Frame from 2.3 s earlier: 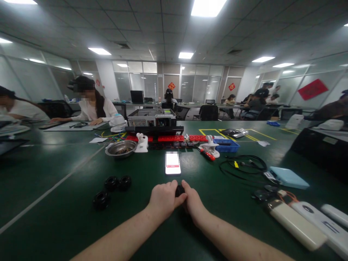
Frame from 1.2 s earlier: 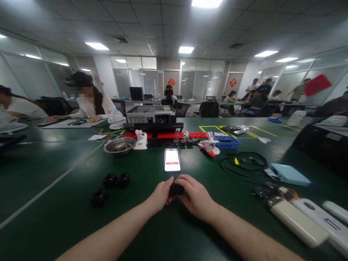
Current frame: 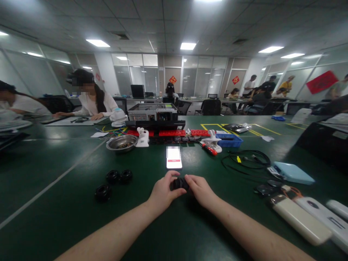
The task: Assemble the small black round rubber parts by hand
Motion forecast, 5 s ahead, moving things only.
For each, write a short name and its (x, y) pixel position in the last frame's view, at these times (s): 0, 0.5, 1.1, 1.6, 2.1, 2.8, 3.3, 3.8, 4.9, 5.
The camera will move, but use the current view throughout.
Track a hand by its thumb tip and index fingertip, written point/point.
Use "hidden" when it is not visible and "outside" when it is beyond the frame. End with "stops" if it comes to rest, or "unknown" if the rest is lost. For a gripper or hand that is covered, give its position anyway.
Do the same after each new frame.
left hand: (186, 190)/(180, 177) (184, 185)/(182, 177) (180, 177)/(181, 177) (183, 187)/(183, 175) (180, 179)/(180, 175) (177, 175)/(179, 177) (181, 184)/(181, 176) (180, 180)/(180, 177) (181, 182)/(180, 176) (181, 184)/(181, 176)
right hand: (184, 175)/(186, 189) (185, 178)/(185, 179) (184, 187)/(181, 174) (186, 175)/(188, 187) (185, 180)/(182, 171) (183, 186)/(180, 176) (183, 179)/(187, 189) (182, 189)/(180, 175) (183, 180)/(183, 180) (184, 177)/(185, 185)

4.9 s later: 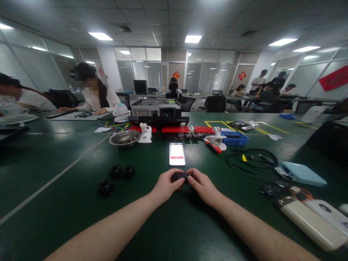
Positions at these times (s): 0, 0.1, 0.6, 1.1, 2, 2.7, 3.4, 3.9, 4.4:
small black round rubber part: (181, 178) (180, 178) (182, 179) (182, 178) (181, 185) (180, 185) (181, 182) (178, 179) (178, 179)
left hand: (184, 179)/(184, 173) (185, 181)/(185, 173) (183, 176)/(185, 176) (182, 174)/(184, 174) (181, 173)/(184, 178) (181, 172)/(183, 178) (181, 174)/(182, 172) (181, 174)/(182, 170) (180, 172)/(180, 170)
right hand: (187, 178)/(186, 178) (188, 175)/(188, 183) (185, 182)/(185, 180) (185, 185)/(182, 176) (183, 191)/(180, 180) (183, 191)/(178, 177) (184, 186)/(181, 181) (183, 182)/(183, 185) (184, 186)/(180, 175)

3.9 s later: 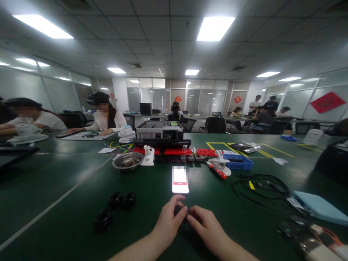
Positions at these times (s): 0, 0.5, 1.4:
right hand: (187, 216)/(187, 219) (188, 221)/(184, 206) (188, 215)/(186, 214)

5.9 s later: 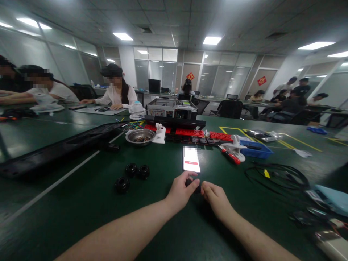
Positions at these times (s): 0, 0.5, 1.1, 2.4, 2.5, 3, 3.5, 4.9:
left hand: (199, 180)/(198, 176) (196, 177)/(197, 178) (194, 174)/(195, 176) (198, 180)/(197, 177) (199, 181)/(198, 178) (195, 176)/(196, 177) (195, 177)/(195, 175) (193, 173)/(195, 177)
right hand: (203, 182)/(203, 196) (197, 189)/(196, 183) (198, 192)/(194, 179) (202, 181)/(204, 194) (200, 183)/(205, 196) (197, 191)/(196, 174) (197, 188)/(197, 189) (197, 192)/(193, 178)

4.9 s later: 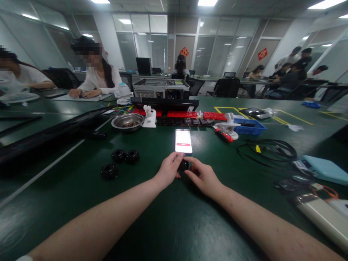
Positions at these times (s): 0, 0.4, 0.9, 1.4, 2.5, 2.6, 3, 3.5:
right hand: (187, 171)/(183, 158) (190, 162)/(188, 167) (187, 169)/(185, 156) (187, 170)/(184, 160) (186, 174)/(182, 156) (185, 174)/(184, 155) (185, 171)/(184, 162) (187, 168)/(187, 163)

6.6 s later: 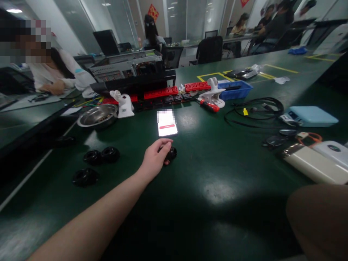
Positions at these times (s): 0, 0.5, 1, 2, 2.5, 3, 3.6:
small black round rubber part: (170, 154) (170, 154) (163, 148) (164, 144) (162, 144) stops
left hand: (170, 143)/(173, 143) (170, 143)/(173, 143) (161, 138)/(166, 139) (159, 135)/(158, 133) (161, 137)/(159, 133) (161, 136)/(164, 136) (166, 140)/(158, 131)

